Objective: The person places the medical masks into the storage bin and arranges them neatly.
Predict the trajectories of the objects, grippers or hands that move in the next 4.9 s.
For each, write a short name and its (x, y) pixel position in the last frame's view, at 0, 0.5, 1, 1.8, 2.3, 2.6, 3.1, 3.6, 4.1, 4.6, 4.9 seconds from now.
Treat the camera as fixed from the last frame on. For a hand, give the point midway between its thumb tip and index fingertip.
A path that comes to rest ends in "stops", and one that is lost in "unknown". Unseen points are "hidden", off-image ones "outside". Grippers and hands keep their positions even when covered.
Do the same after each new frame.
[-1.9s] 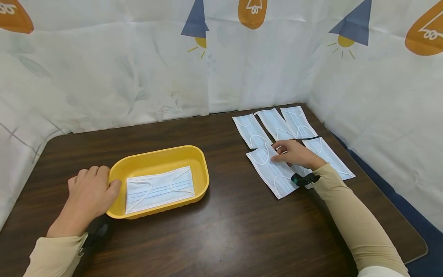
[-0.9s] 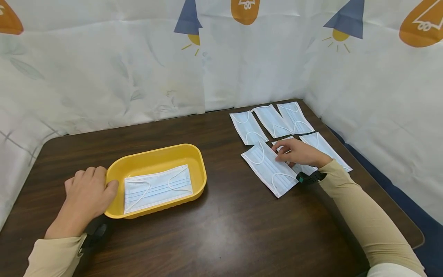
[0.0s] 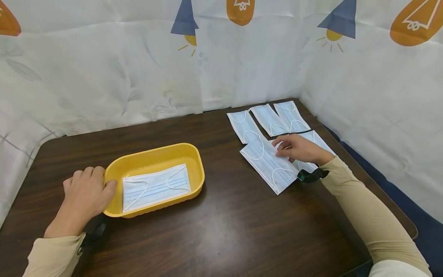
light blue medical mask: (269, 165) (268, 159) (262, 153) (251, 145) (243, 144) (237, 142) (224, 141) (211, 140) (191, 139) (170, 143) (162, 148)
right hand: (269, 152) (268, 147) (263, 141) (252, 133) (243, 131) (236, 130) (224, 128) (211, 128) (191, 126) (169, 129) (159, 135)

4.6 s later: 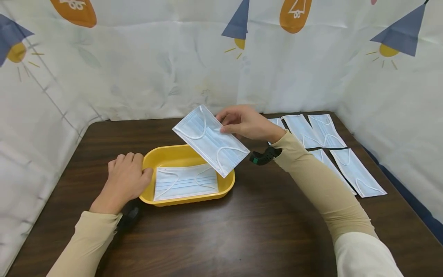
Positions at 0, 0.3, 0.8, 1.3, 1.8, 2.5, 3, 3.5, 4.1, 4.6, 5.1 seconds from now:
light blue medical mask: (211, 141) (203, 146) (194, 154) (189, 167) (189, 172) (183, 180) stops
right hand: (211, 127) (201, 132) (190, 141) (182, 153) (181, 159) (169, 168) (168, 170) (172, 164) (193, 146) (220, 129) (249, 119)

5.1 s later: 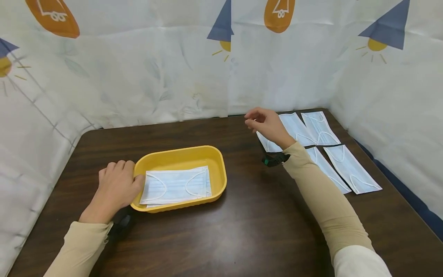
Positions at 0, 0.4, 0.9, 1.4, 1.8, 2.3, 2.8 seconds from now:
right hand: (239, 120) (255, 119) (259, 123) (261, 127) (267, 124) (271, 128) (270, 131)

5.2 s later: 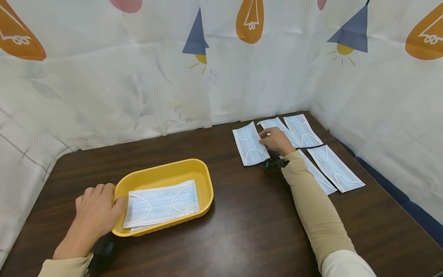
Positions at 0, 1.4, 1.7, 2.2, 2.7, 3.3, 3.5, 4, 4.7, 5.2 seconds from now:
light blue medical mask: (251, 144) (239, 138) (235, 138) (224, 137) (211, 135) (195, 137) (190, 139) (180, 148) (170, 161) (162, 169)
right hand: (253, 139) (242, 130) (238, 129) (227, 127) (214, 126) (197, 126) (193, 129) (182, 136) (169, 148) (160, 157)

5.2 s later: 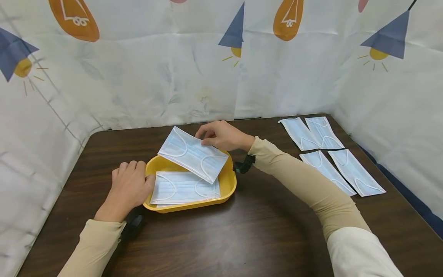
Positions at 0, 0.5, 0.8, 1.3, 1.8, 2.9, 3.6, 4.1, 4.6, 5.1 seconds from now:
light blue medical mask: (193, 155) (190, 164) (188, 170) (185, 179) (185, 185) stops
right hand: (191, 143) (185, 152) (180, 157) (176, 166) (174, 173) (177, 171) (192, 156) (217, 142) (247, 130) (271, 127)

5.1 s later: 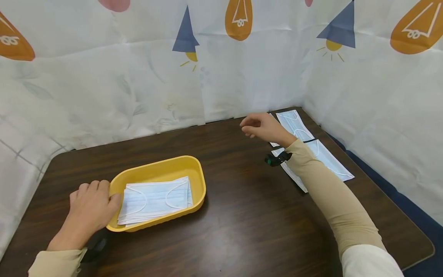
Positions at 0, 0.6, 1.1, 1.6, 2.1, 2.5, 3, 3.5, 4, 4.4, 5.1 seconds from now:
right hand: (235, 128) (259, 128) (273, 132) (282, 137) (288, 141) (288, 146) (287, 147) stops

